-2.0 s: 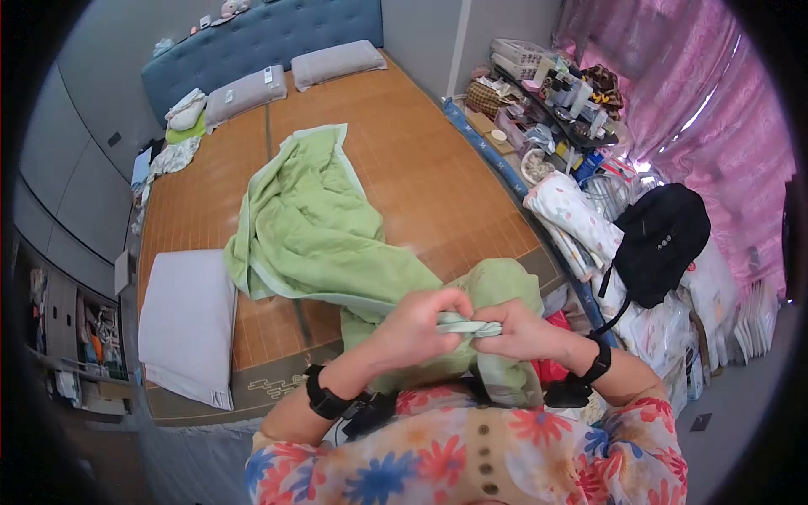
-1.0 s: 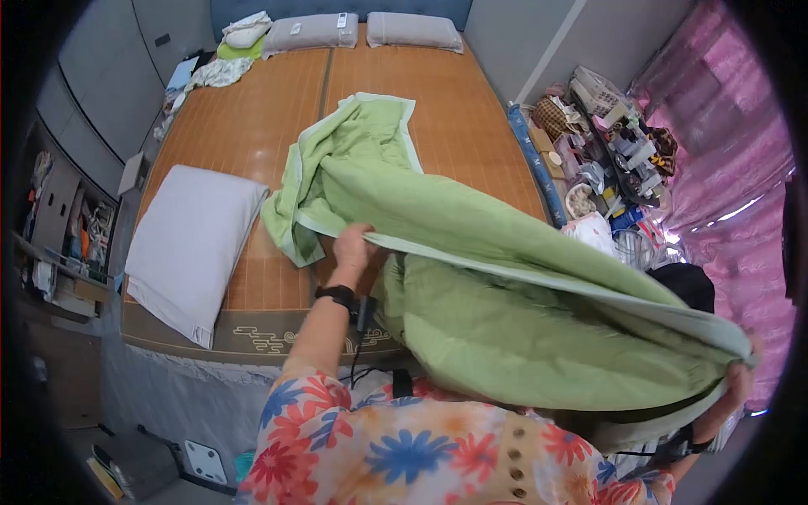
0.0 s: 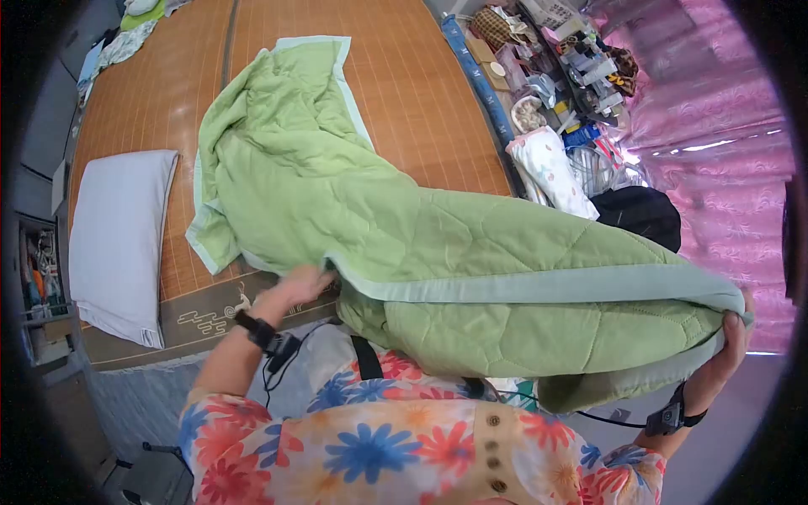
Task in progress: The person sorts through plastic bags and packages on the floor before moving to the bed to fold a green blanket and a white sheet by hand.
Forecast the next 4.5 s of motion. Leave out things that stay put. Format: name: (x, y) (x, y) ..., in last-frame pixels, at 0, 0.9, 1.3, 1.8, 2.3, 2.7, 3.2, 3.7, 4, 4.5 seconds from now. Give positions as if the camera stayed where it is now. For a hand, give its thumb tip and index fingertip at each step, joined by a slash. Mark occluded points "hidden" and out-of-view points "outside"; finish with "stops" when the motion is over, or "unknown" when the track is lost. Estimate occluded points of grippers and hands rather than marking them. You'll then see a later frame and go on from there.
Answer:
green quilted blanket: (417, 240) (517, 232) (405, 293) (297, 236) (317, 238) (327, 223) (269, 255) (211, 275) (200, 284) (205, 281)
left hand: (332, 274)/(321, 272) (229, 133)/(236, 121) unknown
right hand: (736, 310)/(728, 303) (747, 276)/(742, 260) (729, 157)/(717, 142) (645, 58)/(635, 60) (583, 68)/(581, 74) (585, 90)/(590, 84) (409, 178)/(414, 176) (258, 305)/(244, 294) (240, 292)/(243, 283) (229, 267)/(230, 264)

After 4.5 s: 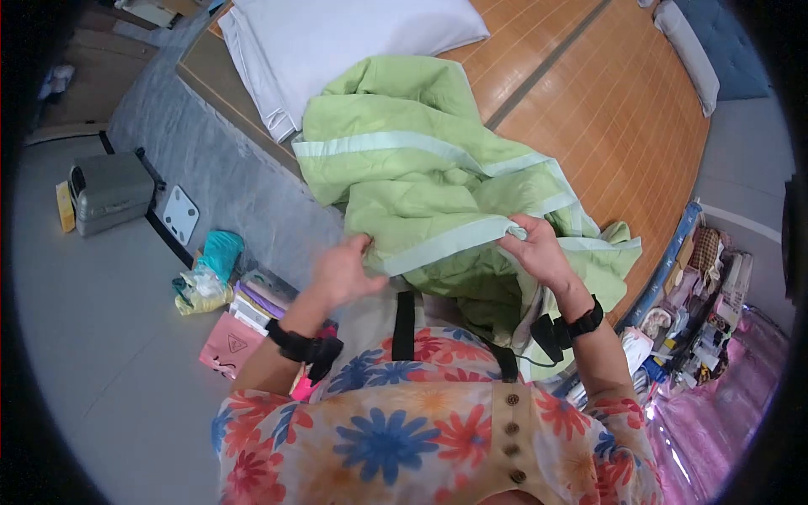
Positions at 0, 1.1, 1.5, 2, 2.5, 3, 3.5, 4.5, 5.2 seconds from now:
green quilted blanket: (448, 202) (444, 194) (515, 211) (599, 295) (581, 305) (593, 316) (633, 317) (637, 336) (629, 299)
left hand: (372, 272)/(367, 243) (313, 165)/(317, 160) (445, 251)/(457, 235) (530, 341)/(547, 334) (488, 286)/(499, 274) (543, 24)/(555, 18) (225, 187)/(225, 144) (598, 391)/(615, 365) (582, 368)/(599, 371)
right hand: (497, 238)/(497, 232) (513, 232)/(516, 225) (516, 326)/(531, 247) (568, 369)/(575, 354) (546, 395)/(547, 379) (691, 308)/(684, 297) (683, 383)/(678, 375) (606, 387)/(608, 372) (595, 368)/(591, 354)

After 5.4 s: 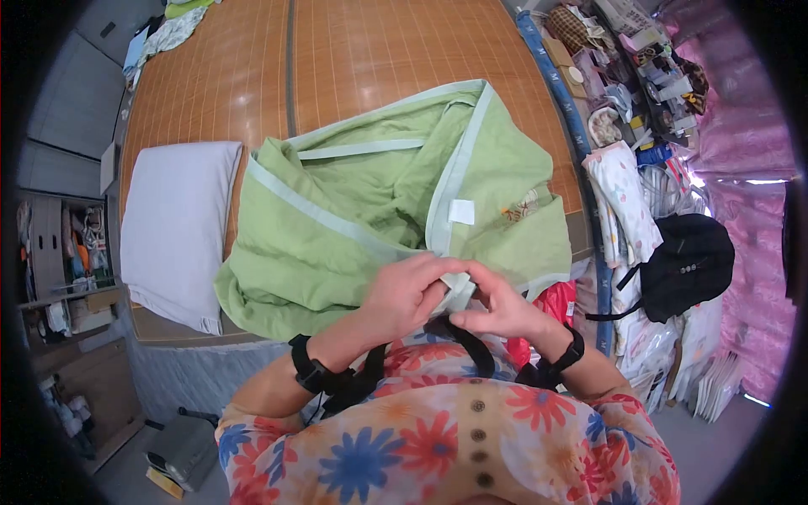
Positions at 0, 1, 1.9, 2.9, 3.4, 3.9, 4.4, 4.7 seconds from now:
green quilted blanket: (391, 202) (428, 206) (438, 199) (445, 206) (533, 145) (421, 262) hidden hidden
left hand: (442, 287)/(460, 267) (375, 164)/(373, 161) (362, 148)/(359, 140) (352, 117)/(351, 118) (114, 231)/(116, 221) (149, 331)/(149, 331) unknown
right hand: (458, 304)/(444, 279) (577, 297)/(581, 288) (606, 298)/(608, 294) (630, 288)/(634, 280) (778, 177)/(782, 172) (657, 209)/(659, 197) unknown

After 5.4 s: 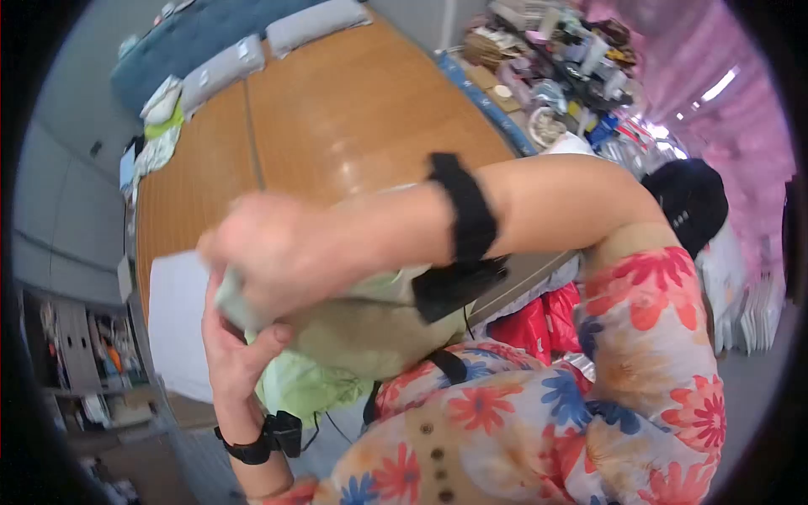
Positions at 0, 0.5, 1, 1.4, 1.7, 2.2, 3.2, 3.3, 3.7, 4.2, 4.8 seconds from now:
green quilted blanket: (353, 335) (389, 240) (311, 320) (341, 285) (348, 269) (340, 242) (357, 282) (354, 286) (349, 280) (341, 280) (325, 276)
right hand: (259, 275)/(232, 258) outside (294, 220)/(282, 210) (300, 301)/(277, 294) (324, 280)/(319, 278) (319, 281)/(319, 287) (461, 246)/(456, 244) (449, 245)/(446, 245) (434, 200)/(434, 214) (446, 175)/(443, 174) (351, 150)/(348, 151)

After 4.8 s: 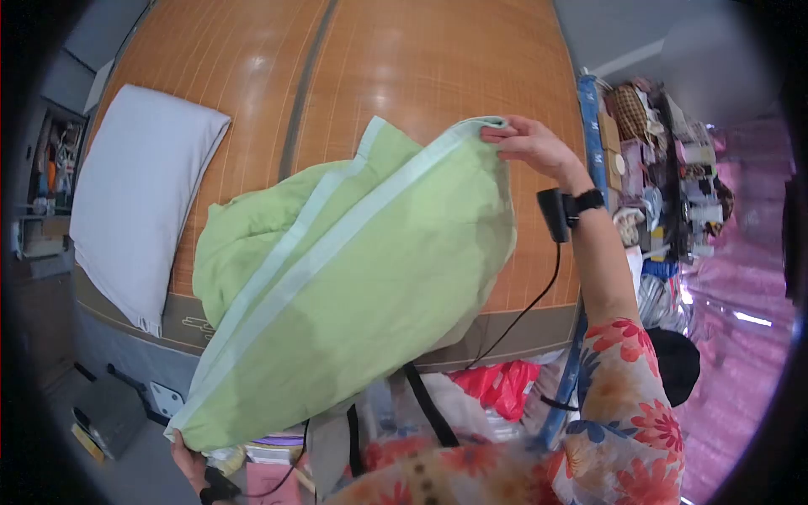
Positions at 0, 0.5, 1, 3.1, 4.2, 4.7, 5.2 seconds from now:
green quilted blanket: (353, 278) (324, 274) (323, 279) hidden outside (545, 497) outside
left hand: (175, 430)/(182, 424) (209, 428)/(209, 423) (190, 423)/(197, 418) unknown
right hand: (505, 131)/(494, 126) (350, 143)/(350, 144) (453, 220)/(441, 206) unknown

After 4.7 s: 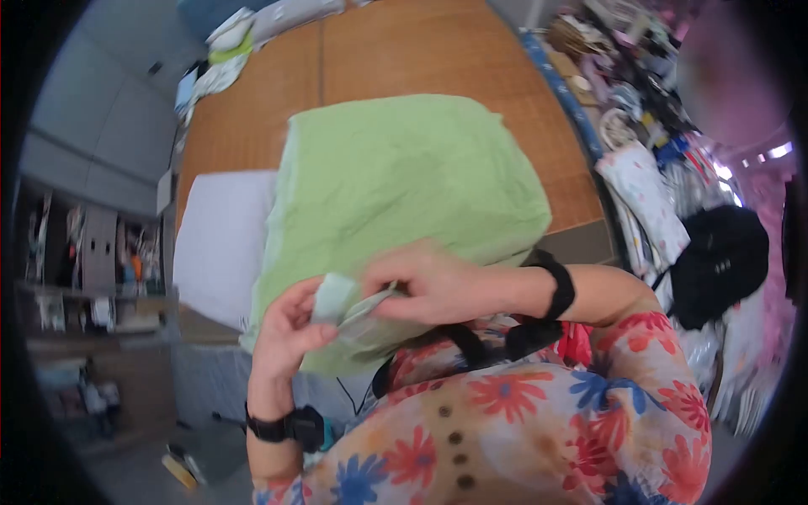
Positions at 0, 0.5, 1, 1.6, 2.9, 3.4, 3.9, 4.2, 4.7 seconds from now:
green quilted blanket: (398, 208) (385, 206) (321, 242) (304, 212) hidden (325, 195) (402, 207) (436, 260) (163, 17)
left hand: (340, 325)/(328, 276) (350, 304)/(353, 287) (151, 395)/(147, 385) (228, 407)/(234, 407) unknown
right hand: (382, 312)/(373, 298) (376, 305)/(369, 293) (476, 189)/(468, 182) (362, 107)/(359, 108) unknown

